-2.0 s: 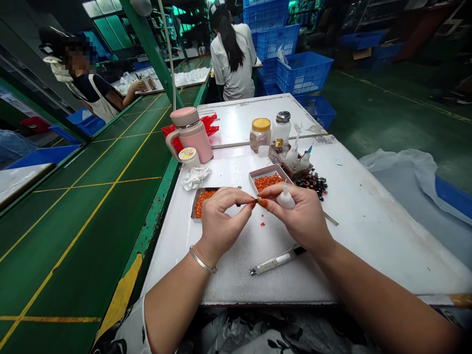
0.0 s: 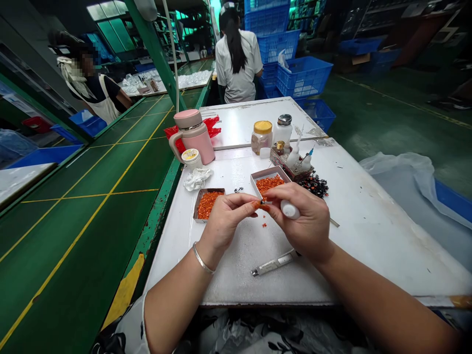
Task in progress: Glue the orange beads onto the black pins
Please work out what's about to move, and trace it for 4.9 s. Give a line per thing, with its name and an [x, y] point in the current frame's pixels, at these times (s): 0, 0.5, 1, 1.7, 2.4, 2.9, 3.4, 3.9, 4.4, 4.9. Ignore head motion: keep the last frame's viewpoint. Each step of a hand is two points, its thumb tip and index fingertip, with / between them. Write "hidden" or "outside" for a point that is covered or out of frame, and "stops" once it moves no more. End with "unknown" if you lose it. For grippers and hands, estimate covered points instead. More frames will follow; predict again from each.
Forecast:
small white glue bottle: [290, 208] [289, 202] [288, 198] [286, 197] stops
left hand: [261, 202]/[264, 204] [261, 202]/[262, 203] [262, 203]/[262, 206] [261, 203]/[261, 207] [258, 205]/[256, 210] [256, 205]/[255, 213] [256, 205]/[255, 212] [258, 204]/[259, 210] stops
right hand: [269, 206]/[263, 198] [263, 202]/[264, 200] [259, 202]/[263, 206] [259, 205]/[263, 207] [259, 207]/[259, 203] [259, 207]/[258, 202] [260, 205]/[258, 203] [262, 201]/[259, 202] stops

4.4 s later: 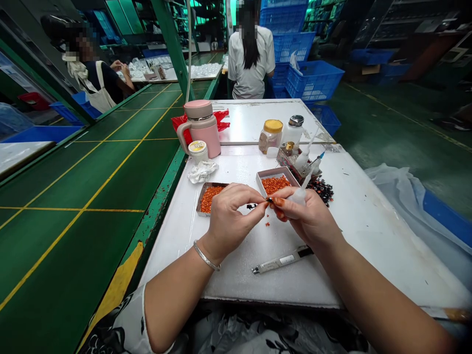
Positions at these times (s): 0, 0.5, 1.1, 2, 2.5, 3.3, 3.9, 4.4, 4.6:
left hand: [267, 201]/[269, 208] [267, 201]/[268, 207] [266, 202]/[266, 207] [266, 201]/[266, 208] [268, 202]/[268, 206] [269, 201]/[268, 206] [276, 205]/[273, 206] [274, 203]/[271, 205] [271, 202]/[269, 203]

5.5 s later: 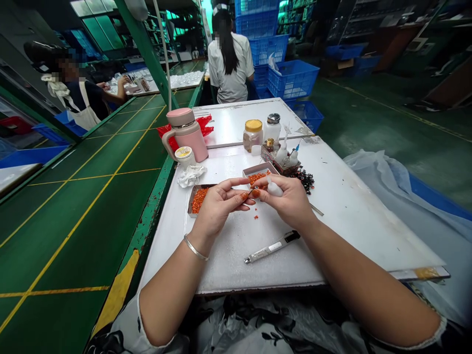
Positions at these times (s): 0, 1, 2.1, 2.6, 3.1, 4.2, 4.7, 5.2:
small white glue bottle: [274, 189] [271, 189] [273, 194] [272, 192] [273, 191] [331, 156] [282, 181] [283, 180]
left hand: [250, 194]/[250, 181] [245, 190]/[243, 186] [243, 190]/[238, 187] [245, 191]/[240, 188] [244, 192]/[241, 189] [234, 183]/[233, 181] [253, 205]/[254, 203] [256, 214]/[258, 215]
right hand: [254, 191]/[252, 190] [249, 192]/[252, 197] [247, 195]/[253, 199] [249, 195]/[250, 186] [252, 194]/[249, 189] [306, 157]/[306, 160] [264, 184]/[266, 189] [264, 182]/[268, 188]

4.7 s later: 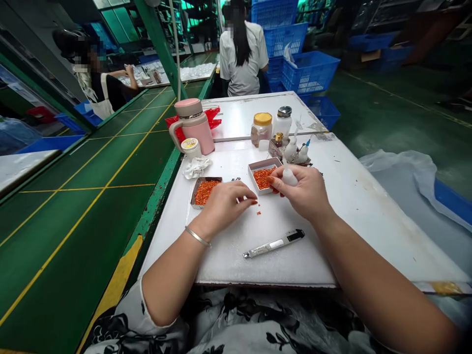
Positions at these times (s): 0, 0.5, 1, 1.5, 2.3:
small white glue bottle: [288, 176] [290, 176] [288, 177] [303, 172] [298, 176]
left hand: [256, 200]/[258, 199] [259, 210]/[261, 211] [206, 165]/[207, 164] [212, 197]/[221, 187] [210, 192]/[218, 183]
right hand: [269, 179]/[271, 184] [270, 176]/[273, 183] [269, 179]/[270, 183] [279, 171]/[281, 175] [277, 174]/[279, 179]

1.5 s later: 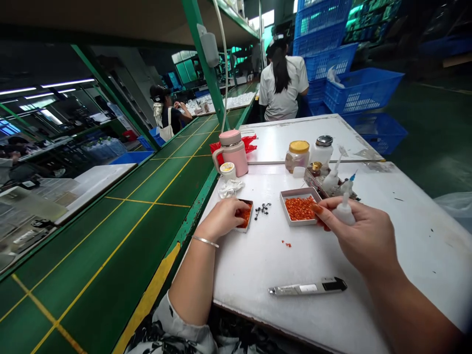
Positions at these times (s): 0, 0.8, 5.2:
left hand: [242, 219]/[251, 210] [240, 213]/[248, 206] outside/[277, 341]
right hand: [314, 206]/[317, 210] [312, 209]/[314, 213] outside

